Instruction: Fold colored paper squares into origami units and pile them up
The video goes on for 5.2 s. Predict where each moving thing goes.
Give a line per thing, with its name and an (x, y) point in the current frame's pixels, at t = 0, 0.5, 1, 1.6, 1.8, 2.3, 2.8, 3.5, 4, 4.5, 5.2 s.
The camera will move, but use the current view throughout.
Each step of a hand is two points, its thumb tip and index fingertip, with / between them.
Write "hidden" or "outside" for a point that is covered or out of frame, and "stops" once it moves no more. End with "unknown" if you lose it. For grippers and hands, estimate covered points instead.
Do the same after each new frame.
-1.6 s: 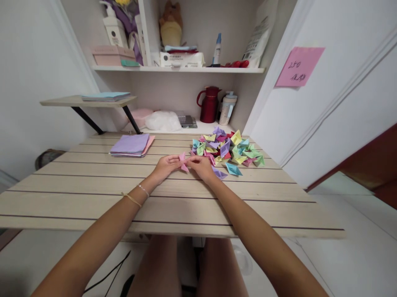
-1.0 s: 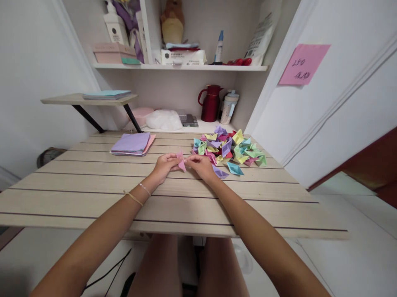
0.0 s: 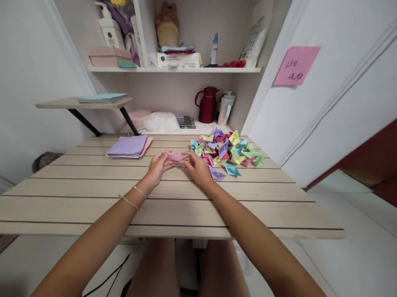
pink origami paper: (176, 157) (223, 123) (228, 134) stops
purple paper square: (128, 145) (128, 145) (128, 145) (128, 145) (128, 144) (128, 144) (155, 138) (181, 150) (187, 149) (178, 150) (173, 145)
left hand: (169, 154)/(171, 153) (154, 150)/(152, 145) (139, 154)/(138, 156) (142, 152)/(139, 151) (140, 152)/(138, 153) (139, 151)/(136, 153) (144, 145)/(144, 145) (159, 148)/(159, 152) (177, 174)/(174, 145) (170, 154)/(167, 153) (172, 156)/(170, 151)
right hand: (183, 163)/(181, 156) (231, 138)/(228, 134) (235, 142)/(234, 139) (239, 143)/(240, 140) (239, 143)/(240, 139) (237, 143)/(238, 138) (200, 154)/(203, 138) (188, 165)/(189, 147) (193, 159)/(190, 151) (191, 156)/(191, 158) (185, 163)/(180, 156)

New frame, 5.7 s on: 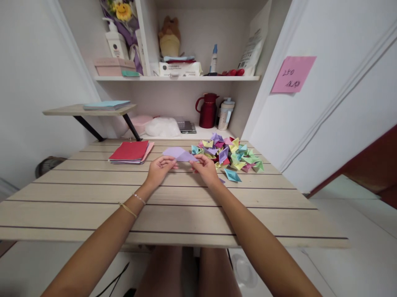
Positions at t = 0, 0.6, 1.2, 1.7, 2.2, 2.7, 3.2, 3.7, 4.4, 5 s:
purple paper square: (179, 154) (179, 155) (176, 154) (180, 159) (181, 158) (181, 161) (182, 164) (183, 169) (185, 172) (179, 176)
left hand: (176, 163)/(174, 161) (178, 166)/(172, 161) (171, 159)/(172, 163) (173, 162)/(174, 157) (178, 166)/(176, 161) (177, 165)/(176, 164) (177, 165)/(178, 163) (178, 167)/(179, 166) (181, 170)/(181, 172) (179, 168)/(180, 165)
right hand: (191, 162)/(192, 160) (186, 167)/(189, 162) (184, 170)/(182, 171) (183, 175)/(185, 153) (188, 163)/(191, 157) (186, 166)/(184, 166) (186, 166)/(185, 168) (184, 170)/(184, 163) (187, 170)/(189, 170) (188, 176)/(178, 165)

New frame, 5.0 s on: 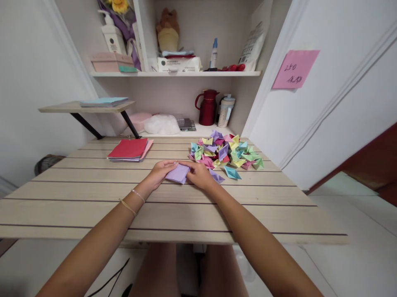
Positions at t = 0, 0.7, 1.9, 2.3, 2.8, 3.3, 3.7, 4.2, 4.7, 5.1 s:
purple paper square: (178, 173) (179, 164) (180, 162) (185, 169) (178, 166) (180, 163) (184, 156) (180, 157) (180, 162) (179, 172)
left hand: (178, 166)/(179, 163) (179, 168)/(180, 160) (176, 167)/(179, 157) (182, 172)/(183, 162) (175, 163)/(173, 154) (175, 163)/(175, 163) (175, 163)/(176, 163) (179, 165)/(180, 163) (178, 165)/(175, 158) (181, 169)/(181, 165)
right hand: (187, 173)/(177, 163) (183, 165)/(181, 162) (182, 168)/(183, 157) (184, 166)/(186, 162) (180, 173)/(183, 156) (186, 161)/(188, 154) (182, 166)/(186, 168) (188, 159)/(187, 162) (186, 162)/(187, 159) (184, 166)/(183, 166)

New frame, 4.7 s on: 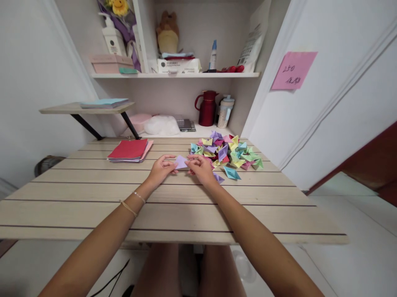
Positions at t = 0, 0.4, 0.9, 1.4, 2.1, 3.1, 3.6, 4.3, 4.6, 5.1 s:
purple paper square: (181, 163) (179, 173) (180, 165) (180, 165) (179, 165) (184, 169) (184, 169) (187, 170) (185, 170) (183, 171)
left hand: (178, 165)/(176, 159) (181, 170)/(181, 166) (177, 164)/(176, 165) (176, 163)/(176, 164) (176, 162)/(175, 164) (180, 167)/(183, 169) (181, 169)/(178, 170) (182, 168)/(184, 174) (182, 169)/(182, 174) (178, 166)/(180, 167)
right hand: (186, 163)/(187, 159) (184, 167)/(183, 167) (186, 162)/(183, 163) (184, 165)/(182, 163) (185, 168)/(182, 163) (186, 168)/(183, 166) (184, 169)/(179, 167) (187, 168)/(187, 170) (187, 170)/(183, 169) (186, 168)/(180, 167)

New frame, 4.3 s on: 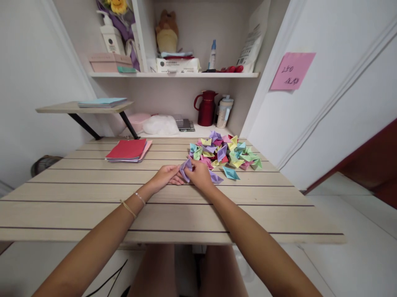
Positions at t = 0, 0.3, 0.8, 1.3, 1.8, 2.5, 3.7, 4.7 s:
purple paper square: (185, 170) (184, 170) (182, 171) (181, 171) (183, 174) (175, 174) (178, 163) (181, 165)
left hand: (181, 168)/(183, 174) (181, 169)/(181, 174) (177, 167)/(179, 167) (178, 170)/(177, 168) (178, 172)/(180, 170) (176, 167)/(172, 163) (175, 163)/(172, 163) (179, 166)/(183, 167)
right hand: (186, 169)/(186, 170) (186, 170)/(182, 169) (185, 169)/(179, 167) (184, 170)/(180, 163) (184, 174)/(179, 171) (178, 179)/(175, 173) (179, 172)/(182, 170) (184, 164)/(188, 162)

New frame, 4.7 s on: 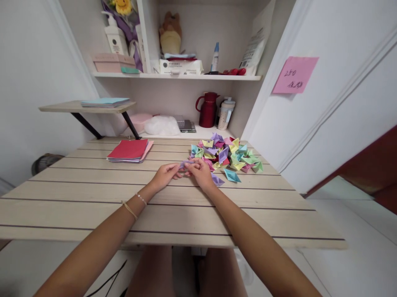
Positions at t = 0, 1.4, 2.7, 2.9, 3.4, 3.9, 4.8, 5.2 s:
left hand: (181, 168)/(184, 168) (181, 168)/(180, 167) (181, 172)/(183, 166) (181, 173)/(183, 167) (182, 175)/(185, 168) (181, 175)/(185, 166) (179, 167)/(177, 158) (182, 171)/(181, 163)
right hand: (186, 165)/(190, 163) (185, 170)/(185, 160) (185, 171)/(183, 169) (184, 172)/(183, 171) (186, 173)/(184, 172) (185, 172)/(183, 172) (185, 172)/(183, 173) (186, 167)/(185, 168)

